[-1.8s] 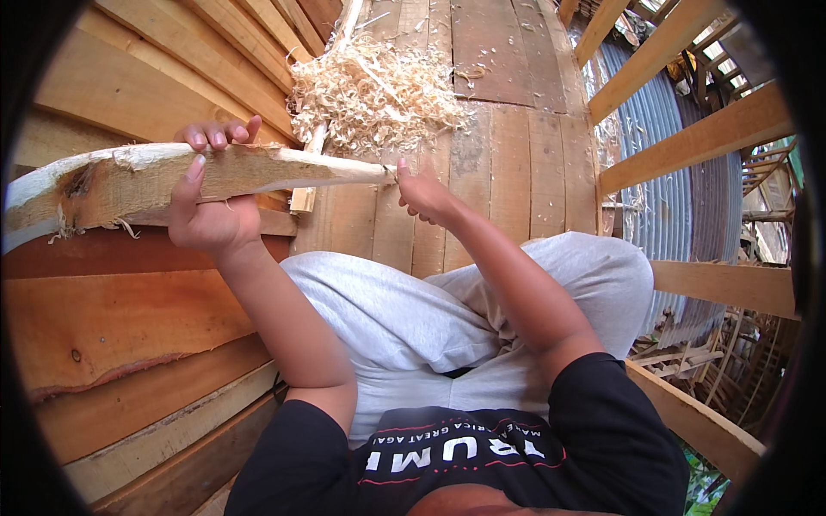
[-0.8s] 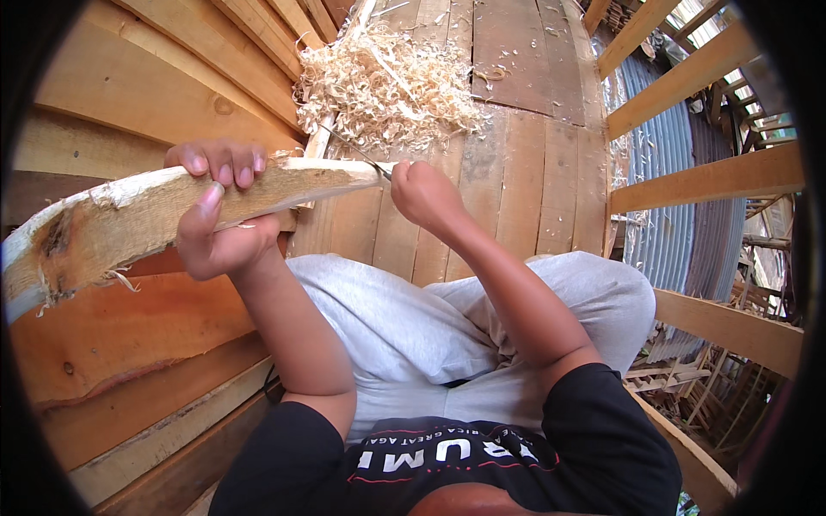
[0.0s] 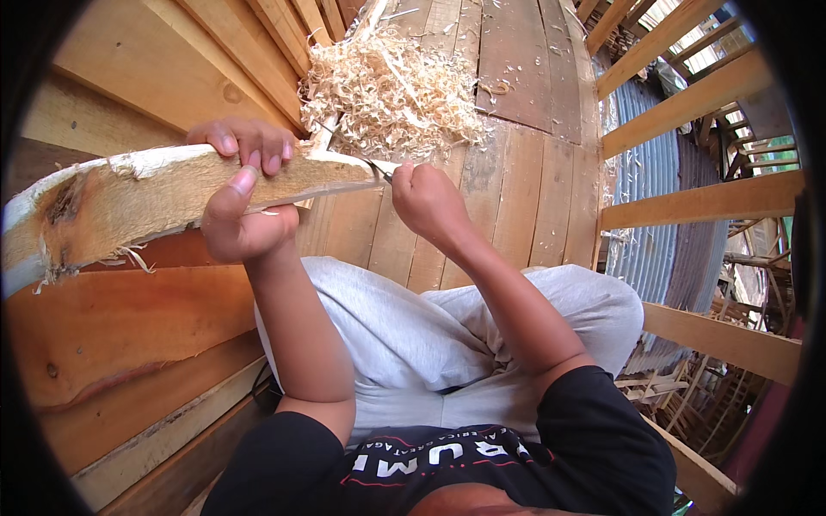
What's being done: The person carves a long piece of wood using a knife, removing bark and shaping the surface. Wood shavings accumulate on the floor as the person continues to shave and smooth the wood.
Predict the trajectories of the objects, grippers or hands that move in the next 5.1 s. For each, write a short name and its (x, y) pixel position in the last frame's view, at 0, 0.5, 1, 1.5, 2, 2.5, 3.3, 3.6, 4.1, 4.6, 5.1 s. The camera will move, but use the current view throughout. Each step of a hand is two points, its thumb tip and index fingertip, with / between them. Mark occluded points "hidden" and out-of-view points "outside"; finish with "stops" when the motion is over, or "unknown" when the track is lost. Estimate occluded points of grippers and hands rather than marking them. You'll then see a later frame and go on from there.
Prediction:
long pale wooden stick: (226, 182) (231, 166) (227, 167) (229, 165) (227, 161) (229, 162) (233, 164) (230, 163) (234, 159) (230, 166) (237, 163)
thin carving knife: (377, 169) (414, 161) (414, 168) (414, 167) (415, 168) (403, 168) (417, 168) (414, 168) (420, 161) (421, 167) (424, 170)
left hand: (244, 181)/(227, 138) (257, 167)/(237, 124) (251, 174)/(234, 130) stops
right hand: (413, 166)/(417, 192) (439, 169)/(438, 187) (433, 167)/(434, 186) (431, 163)/(431, 185) (434, 165)/(432, 180) (424, 165)/(425, 186) (437, 163)/(438, 184) (425, 160)/(428, 183) (440, 163)/(441, 182) stops

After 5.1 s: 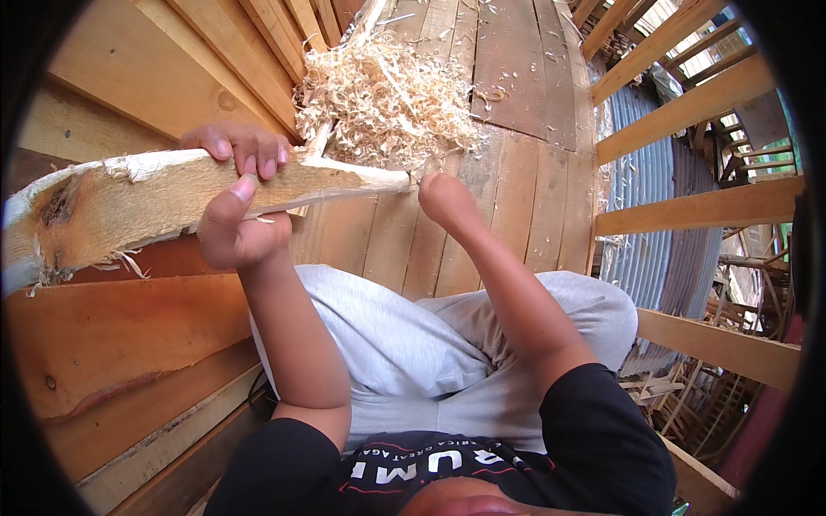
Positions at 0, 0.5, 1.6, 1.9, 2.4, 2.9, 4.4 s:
long pale wooden stick: (226, 183) (223, 185) (220, 188) (222, 180) (210, 187) (191, 181) (162, 262)
thin carving knife: (413, 179) (408, 177) (369, 179) (382, 179) (361, 178) (359, 166) (398, 173)
left hand: (241, 194)/(222, 149) (240, 195)/(219, 148) (238, 197)/(216, 151) (239, 184)/(214, 143) (234, 193)/(216, 153) (238, 180)/(222, 145) (172, 241)/(119, 188)
right hand: (427, 173)/(431, 196) (425, 177)/(429, 191) (400, 180)/(405, 201) (404, 175)/(406, 202) (395, 175)/(400, 202) (386, 172)/(390, 193) (404, 185)/(410, 209)

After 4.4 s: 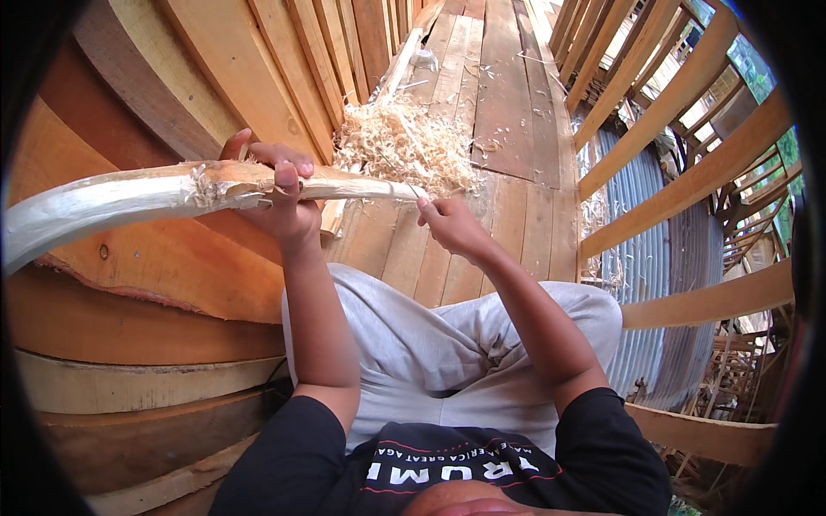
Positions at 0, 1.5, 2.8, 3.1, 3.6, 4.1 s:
thin carving knife: (416, 193) (378, 193) (387, 178) (337, 178) (332, 173) (367, 165)
left hand: (291, 163)/(248, 135) (251, 175)/(214, 154) (250, 166)/(234, 160) (252, 191)/(240, 190) (263, 192)/(248, 190) (266, 185)/(250, 184)
right hand: (419, 200)/(424, 224) (397, 205)/(406, 228) (407, 184)/(406, 206) (377, 180)/(382, 209) (378, 170)/(386, 197) (389, 165)/(395, 189)

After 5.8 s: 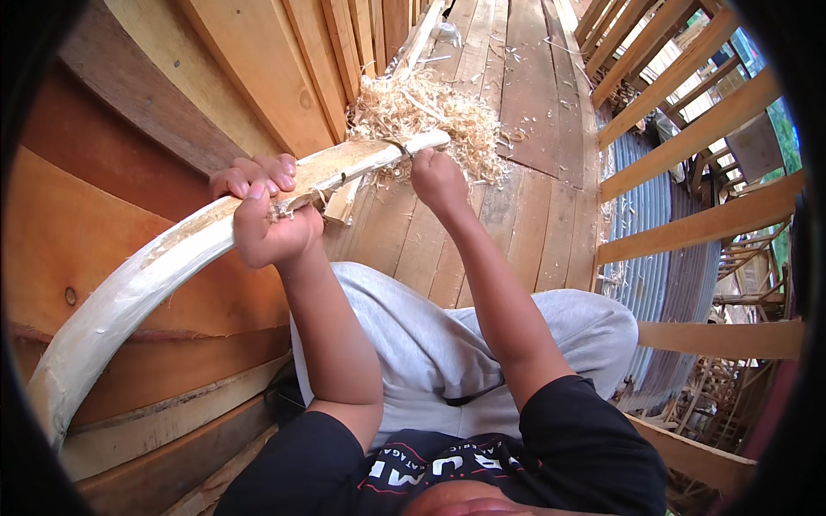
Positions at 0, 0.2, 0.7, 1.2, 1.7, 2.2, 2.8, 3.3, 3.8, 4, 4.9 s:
long pale wooden stick: (281, 191) (270, 198) (280, 190) (276, 190) (286, 185) (271, 194) (268, 198) (265, 222) (261, 266) (255, 277) (248, 259)
thin carving knife: (403, 150) (342, 157) (412, 142) (404, 149) (368, 143) (407, 143) (402, 151) (493, 131) (476, 163) (493, 172) (458, 189)
left hand: (255, 189)/(242, 192) (246, 193)/(231, 191) (258, 187)/(243, 191) (247, 186)/(235, 193) (260, 182)/(244, 186) (249, 192)/(235, 197) (237, 193)/(226, 204) (219, 233)/(203, 222) (177, 356)/(159, 322) (163, 390)/(145, 358) (162, 386)/(144, 354)
right hand: (418, 151)/(418, 174) (396, 155)/(400, 183) (431, 161)/(433, 178) (420, 159)/(415, 182) (397, 148)/(396, 174) (424, 161)/(422, 180) (417, 162)/(416, 186) (502, 145)/(500, 157) (487, 176)/(489, 169) (507, 189)/(508, 181) (472, 202)/(469, 194)

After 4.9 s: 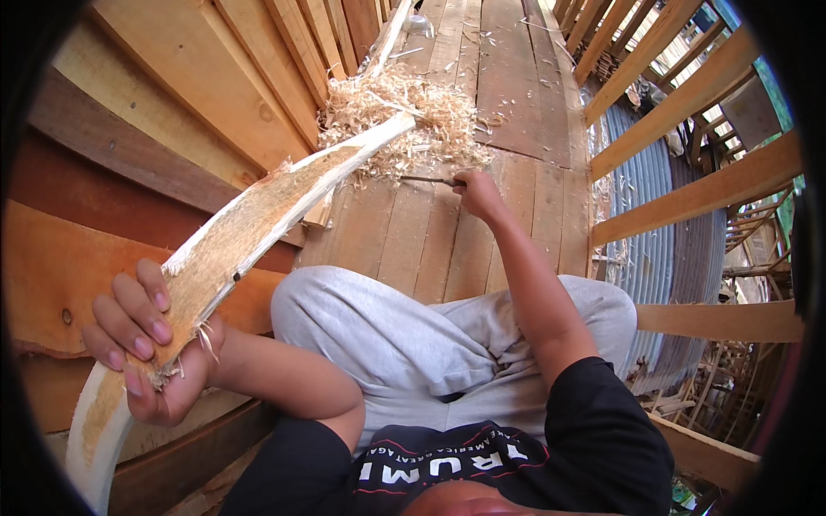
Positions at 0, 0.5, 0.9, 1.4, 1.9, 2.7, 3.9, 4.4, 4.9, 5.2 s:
thin carving knife: (440, 181) (420, 180) (402, 175) (432, 187) (454, 211) (425, 203) (362, 211) (377, 194) (408, 210) (432, 180)
left hand: (133, 385)/(122, 360) (132, 377)/(120, 353) (130, 369)/(120, 346) (128, 371)/(119, 348) (128, 372)/(117, 350) (124, 368)/(116, 347) (124, 363)/(116, 347) stops
right hand: (455, 193)/(452, 185) (437, 193)/(436, 184) (419, 189)/(416, 183) (457, 193)/(450, 186) (476, 208)/(470, 197) (449, 206)/(445, 198) (380, 218)/(383, 217) (396, 200)/(399, 195) (430, 208)/(428, 200) (452, 191)/(451, 183)

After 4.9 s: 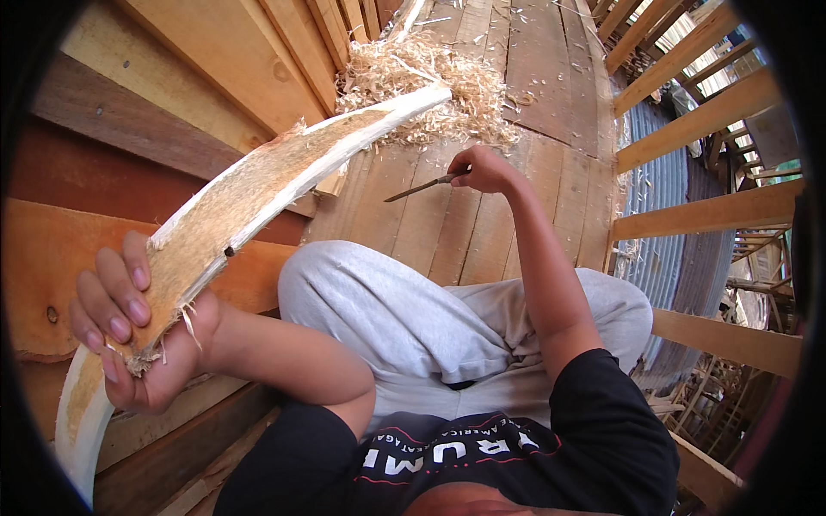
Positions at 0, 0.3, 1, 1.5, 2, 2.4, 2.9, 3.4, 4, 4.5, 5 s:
long pale wooden stick: (190, 254) (194, 248) (210, 265) (239, 283) (210, 260) (294, 366) (466, 287) outside outside (314, 58) (327, 58)
thin carving knife: (432, 183) (459, 154) (494, 172) (510, 151) (475, 173) (518, 140) (511, 141) (499, 155) (517, 154) (480, 150) (454, 165)
left hand: (112, 367)/(106, 346) (113, 364)/(104, 340) (118, 378)/(102, 335) (141, 385)/(117, 343) (119, 326)/(101, 273) (208, 453)/(163, 404) (383, 341)/(312, 235) outside outside (302, 22)/outside (343, 37)/(337, 16)
right hand: (456, 183)/(454, 175) (480, 168)/(479, 159) (516, 177)/(513, 167) (529, 166)/(532, 161) (497, 173)/(500, 170) (542, 159)/(545, 161) (519, 163)/(519, 171) (509, 170)/(511, 182) (524, 167)/(514, 180) (488, 154)/(478, 173) (462, 174)/(460, 197)

